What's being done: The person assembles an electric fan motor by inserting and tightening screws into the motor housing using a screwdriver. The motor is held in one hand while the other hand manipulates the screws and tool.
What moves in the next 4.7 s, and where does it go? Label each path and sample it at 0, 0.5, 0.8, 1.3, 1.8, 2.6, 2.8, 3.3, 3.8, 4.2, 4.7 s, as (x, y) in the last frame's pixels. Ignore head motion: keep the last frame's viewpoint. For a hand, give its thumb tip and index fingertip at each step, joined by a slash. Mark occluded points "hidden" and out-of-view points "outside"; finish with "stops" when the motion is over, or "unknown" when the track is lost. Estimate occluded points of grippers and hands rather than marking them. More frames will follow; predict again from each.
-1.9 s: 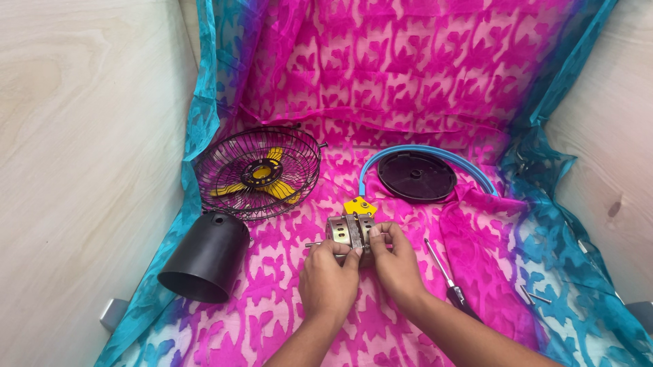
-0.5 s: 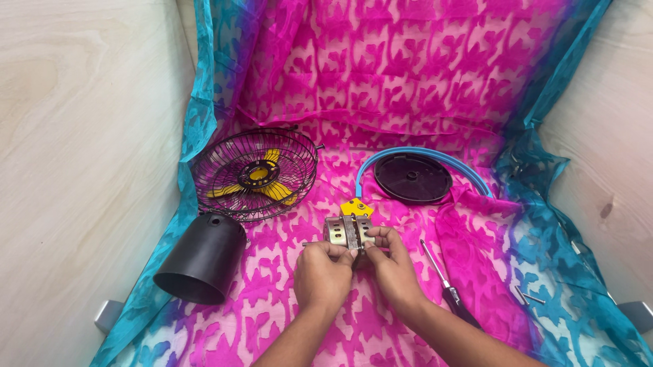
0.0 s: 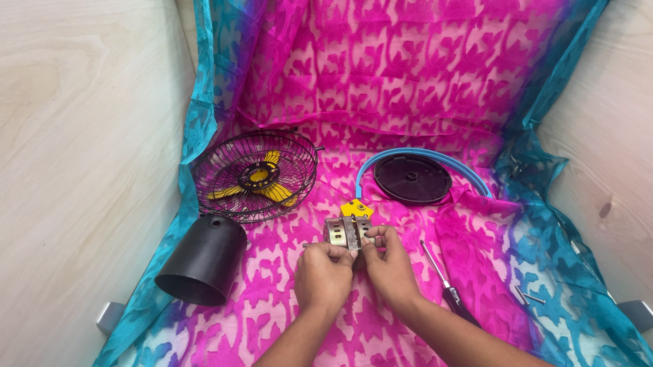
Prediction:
left hand: (352, 254)/(346, 260) (352, 252)/(346, 258) (354, 252)/(346, 258) (353, 252)/(347, 258) (352, 252)/(346, 258) (354, 252)/(347, 259) (354, 252)/(347, 259) (354, 252)/(348, 258) (351, 260)/(335, 252) (338, 271)/(319, 244) (347, 272)/(337, 219)
right hand: (365, 243)/(368, 236) (366, 243)/(367, 233) (368, 237)/(371, 237) (366, 240)/(370, 235) (368, 245)/(369, 233) (368, 238)/(371, 237) (368, 243)/(369, 236) (367, 239)/(371, 235) (379, 247)/(377, 237) (378, 266)/(387, 235) (366, 273)/(375, 221)

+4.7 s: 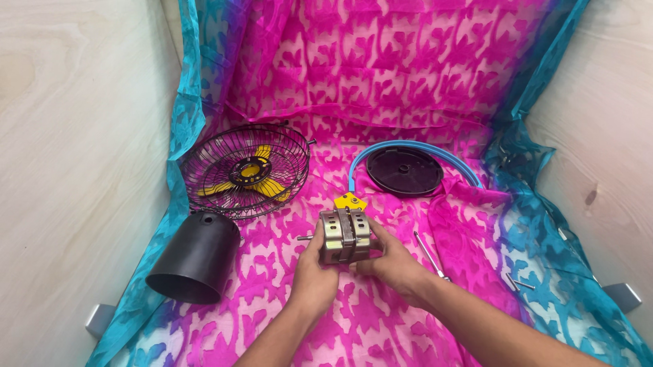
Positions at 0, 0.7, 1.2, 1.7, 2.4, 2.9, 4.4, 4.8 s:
metal fan motor: (345, 236) (365, 252) (370, 255) (364, 250) (402, 238) stops
long silver screw: hidden hidden hidden (267, 241) (267, 241) (267, 241) (358, 240) (361, 239)
left hand: (335, 269)/(324, 216) (344, 261)/(355, 231) (351, 270)/(341, 234) (361, 276)/(357, 283) (309, 260)/(310, 259) (295, 265)/(267, 243) (346, 252)/(344, 251) (344, 244)/(349, 244)
right hand: (354, 270)/(361, 217) (365, 241)/(375, 257) (375, 240)/(377, 259) (392, 250)/(388, 250) (330, 254)/(326, 244) (313, 264)/(308, 251) (355, 249)/(356, 250) (352, 254)/(349, 249)

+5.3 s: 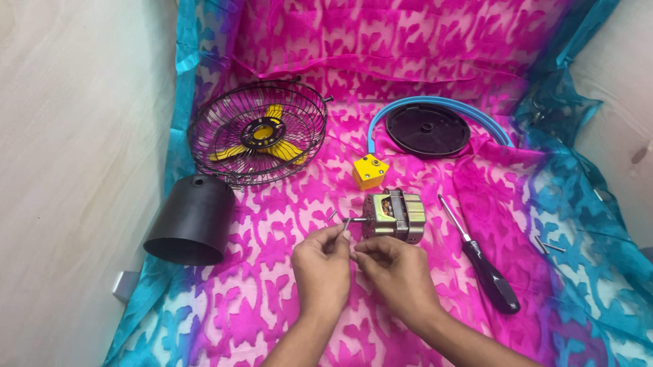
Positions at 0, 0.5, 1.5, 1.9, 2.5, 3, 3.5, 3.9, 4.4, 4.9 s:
metal fan motor: (393, 217) (393, 217) (383, 225) (381, 225) (379, 220) stops
long silver screw: (346, 224) (382, 233) (400, 236) (394, 235) (392, 227) (397, 227) hidden hidden hidden hidden
left hand: (343, 234)/(345, 227) (354, 244)/(357, 234) (357, 248)/(361, 246) (361, 246)/(360, 239) (363, 242)/(360, 239) (368, 244)/(367, 239) stops
right hand: (360, 257)/(357, 249) (394, 254)/(392, 244) (397, 250)/(396, 241) (395, 248)/(393, 239) (392, 247)/(390, 237) (394, 246)/(395, 235) (397, 243)/(398, 237) (395, 242)/(396, 234) (391, 243)/(393, 238) (395, 245)/(391, 236)

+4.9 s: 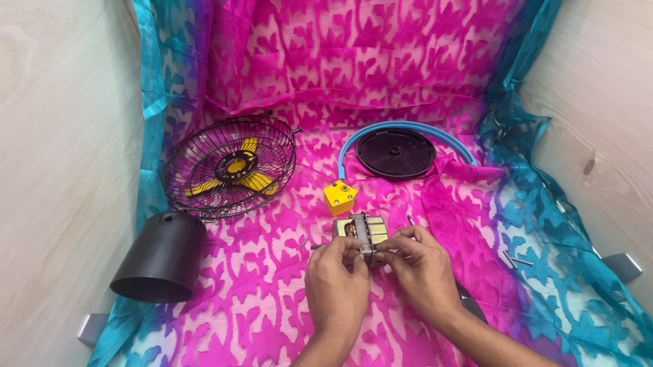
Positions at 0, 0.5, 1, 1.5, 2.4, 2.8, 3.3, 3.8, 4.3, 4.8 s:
right hand: (385, 257)/(381, 248) (379, 255)/(381, 251) (381, 255)/(378, 254) (381, 253)/(378, 251) (381, 253)/(388, 235) (376, 241)/(385, 228) (375, 238)/(383, 231) (381, 249)/(383, 233) (379, 249)/(384, 235) (380, 251)/(386, 242)

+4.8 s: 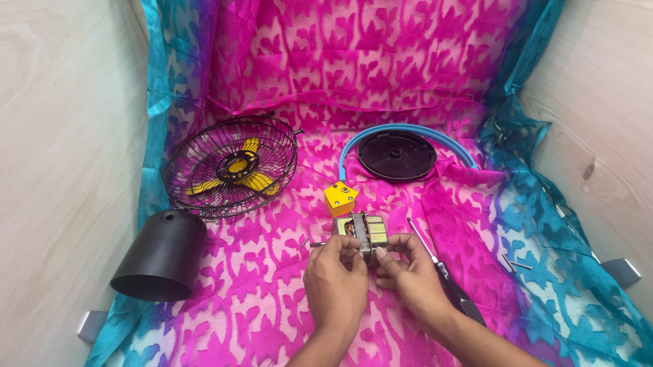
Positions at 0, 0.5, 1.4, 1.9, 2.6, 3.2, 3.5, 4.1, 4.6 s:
metal fan motor: (360, 236) (359, 236) (360, 236) (359, 237) (358, 238) (358, 237) (362, 237) (364, 242) (337, 241)
left hand: (357, 258)/(353, 248) (359, 257)/(354, 247) (355, 256)/(350, 239) (357, 258)/(349, 239) (337, 262)/(338, 242) (320, 262)/(323, 244) (310, 249)/(309, 231) (370, 280)/(351, 217) (363, 260)/(312, 239)
right hand: (379, 252)/(385, 243) (374, 237)/(383, 238) (376, 237)/(382, 241) (379, 244)/(380, 242) (337, 258)/(385, 235) (337, 258)/(379, 242) (350, 261)/(381, 225) (389, 274)/(352, 221) (424, 264)/(433, 234)

